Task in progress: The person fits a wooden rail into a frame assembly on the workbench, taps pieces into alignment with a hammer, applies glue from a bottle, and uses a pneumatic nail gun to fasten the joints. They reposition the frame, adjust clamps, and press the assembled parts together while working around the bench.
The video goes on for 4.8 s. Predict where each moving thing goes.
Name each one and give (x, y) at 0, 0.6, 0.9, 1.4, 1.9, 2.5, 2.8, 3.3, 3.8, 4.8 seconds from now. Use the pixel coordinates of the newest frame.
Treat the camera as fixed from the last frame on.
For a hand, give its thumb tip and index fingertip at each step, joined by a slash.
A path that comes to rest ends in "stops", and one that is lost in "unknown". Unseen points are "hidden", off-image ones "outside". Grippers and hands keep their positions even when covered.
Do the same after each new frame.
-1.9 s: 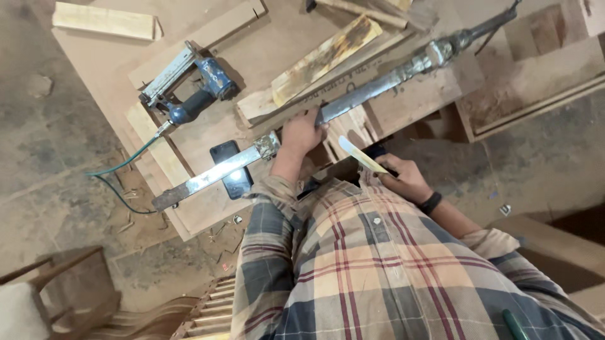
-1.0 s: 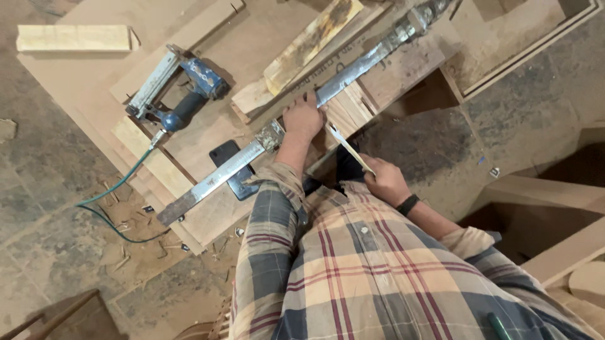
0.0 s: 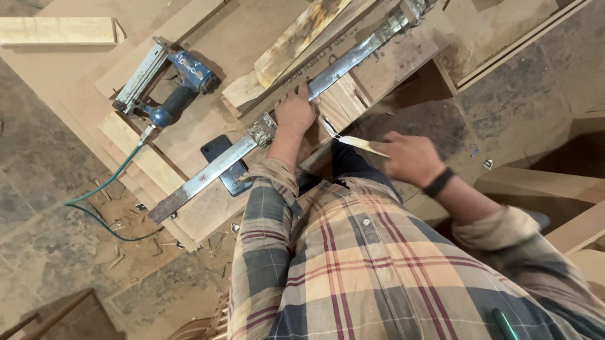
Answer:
wooden glue spreader stick: (363, 145) (380, 125) (380, 116) (384, 109) (379, 118) (374, 111) (380, 122) (378, 118) (376, 112) (396, 121)
left hand: (318, 99)/(303, 82) (334, 102)/(310, 78) stops
right hand: (389, 157)/(371, 142) (393, 141)/(383, 124) (394, 134)/(387, 112) (406, 133)/(392, 114) (395, 140)/(391, 121) (390, 133)/(381, 117) (401, 144)/(392, 128) (394, 136)/(386, 120) (389, 130)/(383, 111) (404, 137)/(396, 123)

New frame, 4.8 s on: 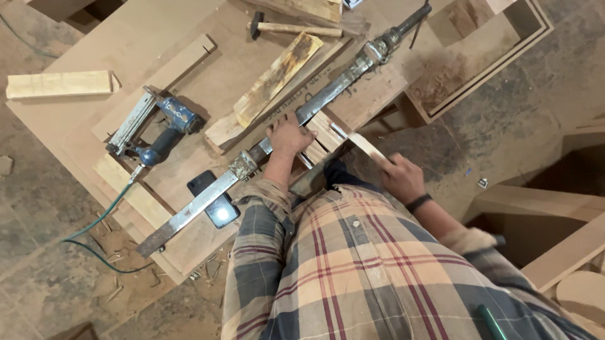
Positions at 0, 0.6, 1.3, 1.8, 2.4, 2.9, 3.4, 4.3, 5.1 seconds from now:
wooden glue spreader stick: (371, 150) (380, 150) (425, 87) outside outside stops
slotted wooden block: (315, 151) (315, 151) (315, 151) (315, 151) (315, 151) (303, 145) (303, 140) (307, 143) (302, 150)
left hand: (316, 134)/(292, 113) (316, 134)/(292, 113) (309, 144)/(286, 118) (293, 148)/(272, 133) (320, 175)/(287, 164) (313, 165)/(287, 147) (316, 163)/(290, 144) (313, 163)/(291, 142) (303, 170)/(289, 156)
right hand: (380, 164)/(370, 151) (394, 165)/(378, 152) (433, 99)/(431, 92) outside (348, 145)/(321, 126) (338, 163)/(320, 144) (328, 178)/(311, 153) (346, 177)/(334, 150) (351, 159)/(339, 128)

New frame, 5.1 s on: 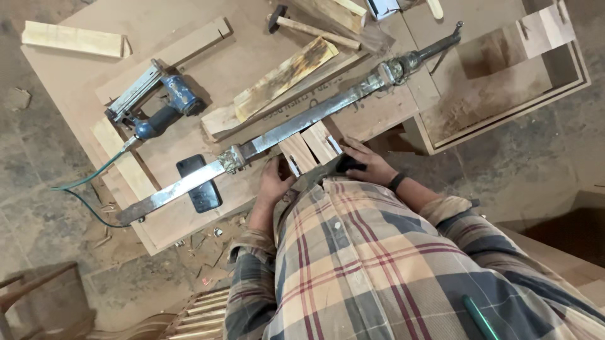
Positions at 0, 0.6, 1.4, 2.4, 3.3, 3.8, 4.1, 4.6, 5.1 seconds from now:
slotted wooden block: (298, 155) (297, 156) (300, 156) (297, 143) (299, 141) (300, 143) (294, 145) (300, 149) hidden
slotted wooden block: (322, 143) (316, 136) (316, 136) (316, 136) (316, 136) (324, 131) (325, 140) (347, 137) (325, 143)
dark-stained yellow wooden rail: (285, 77) (285, 77) (295, 93) (361, 134) (334, 154) (326, 157) (313, 166) (297, 168) (303, 161)
left hand: (295, 174)/(285, 156) (295, 176)/(283, 156) (301, 147)/(281, 121) (310, 175)/(294, 157) (310, 173)/(287, 143) (306, 176)/(286, 143) (306, 174)/(288, 147) (302, 177)/(282, 147) (313, 178)/(285, 142)
right hand: (345, 174)/(339, 141) (339, 109)/(344, 102) (333, 117)/(336, 80) (330, 162)/(323, 141) (307, 176)/(302, 150) (348, 161)/(338, 115) (335, 163)/(324, 116) (350, 159)/(346, 116) (348, 176)/(315, 95)

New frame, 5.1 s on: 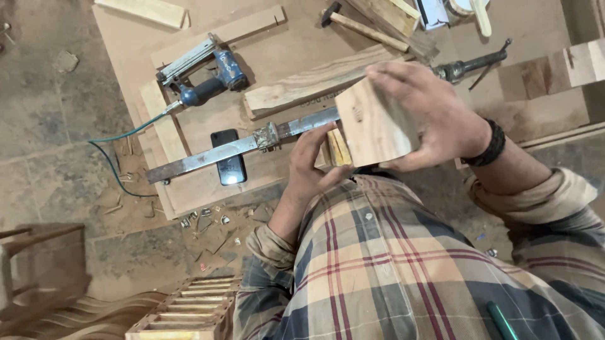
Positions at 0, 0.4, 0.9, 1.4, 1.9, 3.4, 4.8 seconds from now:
slotted wooden block: hidden hidden hidden (331, 136) (305, 145) (282, 128) (283, 120)
slotted wooden block: (375, 121) (350, 126) (348, 130) (413, 102) (456, 130) (409, 85) (411, 75)
dark-stained yellow wooden rail: (337, 148) (331, 149) (330, 153) (360, 140) (379, 147) (351, 114) (351, 108)
brown beam with yellow plank: (395, 19) (395, 19) (395, 19) (395, 19) (395, 19) (395, 19) (354, 139)
left hand: (349, 163)/(329, 122) (348, 162)/(331, 123) (353, 160)/(331, 121) (323, 146)/(310, 135) (321, 173)/(293, 157) (292, 152)/(273, 140) (296, 176)/(276, 153)
right hand: (390, 160)/(377, 71) (366, 165)/(331, 90) (346, 173)/(325, 91) (428, 142)/(425, 95) (454, 163)/(470, 131) (423, 107)/(428, 101) (411, 129)/(404, 116)

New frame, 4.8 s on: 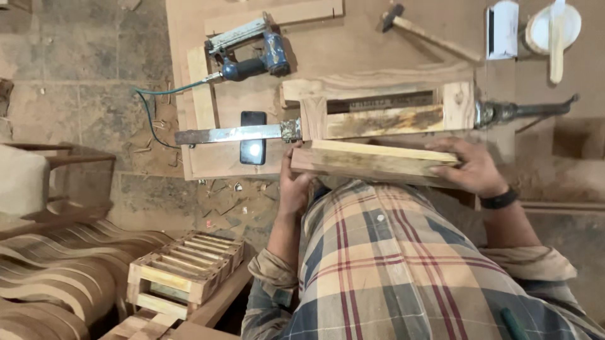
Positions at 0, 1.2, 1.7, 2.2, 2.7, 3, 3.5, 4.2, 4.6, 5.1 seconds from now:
brown beam with yellow plank: (376, 162) (383, 156) (383, 156) (384, 158) (386, 158) (399, 160) (425, 158) stops
long metal bar clamp: (274, 131) (274, 131) (274, 131) (274, 131) (274, 131) (274, 131) (274, 131) (302, 117) (283, 127) (300, 109)
left hand: (311, 179)/(299, 150) (322, 154)/(319, 149) (321, 159)/(321, 150) (320, 146)/(319, 144) (330, 150)/(336, 153) (379, 164)/(381, 134) (376, 153)/(385, 110) (378, 157)/(382, 113) (378, 155)/(385, 111) (410, 156)/(408, 108)
right hand: (439, 165)/(438, 149) (433, 155)/(441, 151) (437, 152)/(445, 148) (442, 140)/(460, 132) (437, 138)/(438, 135) (435, 141)/(435, 140) (522, 145)/(536, 142) (598, 71)/(591, 61) (540, 125)/(559, 105) outside

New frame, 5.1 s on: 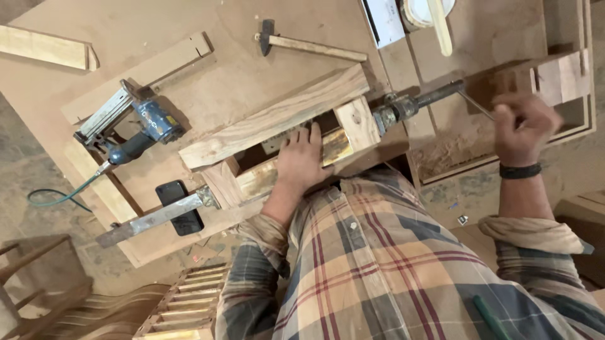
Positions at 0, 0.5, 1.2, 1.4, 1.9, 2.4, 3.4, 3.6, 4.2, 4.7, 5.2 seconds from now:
wooden-handled hammer: (310, 47) (310, 47) (310, 47) (310, 47) (298, 37) (382, 164) (388, 150) (385, 163) (282, 167) (302, 158) (317, 63)
left hand: (333, 168)/(313, 123) (334, 169)/(316, 129) (332, 166)/(317, 128) (333, 164)/(318, 129) (333, 161)/(319, 135) (339, 159)/(324, 133) (342, 155)/(326, 129) (322, 160)/(301, 121) (255, 185)/(213, 159) (252, 183)/(212, 159) (249, 189)/(212, 163)
right hand: (502, 101)/(501, 98) outside (445, 134)/(457, 123) (457, 129)/(475, 120) (309, 48)/(316, 27) (401, 181)/(397, 183) (400, 178)/(399, 173) (392, 185)/(399, 190) (308, 180)/(314, 172) (326, 171)/(332, 161) (353, 150)/(359, 106)

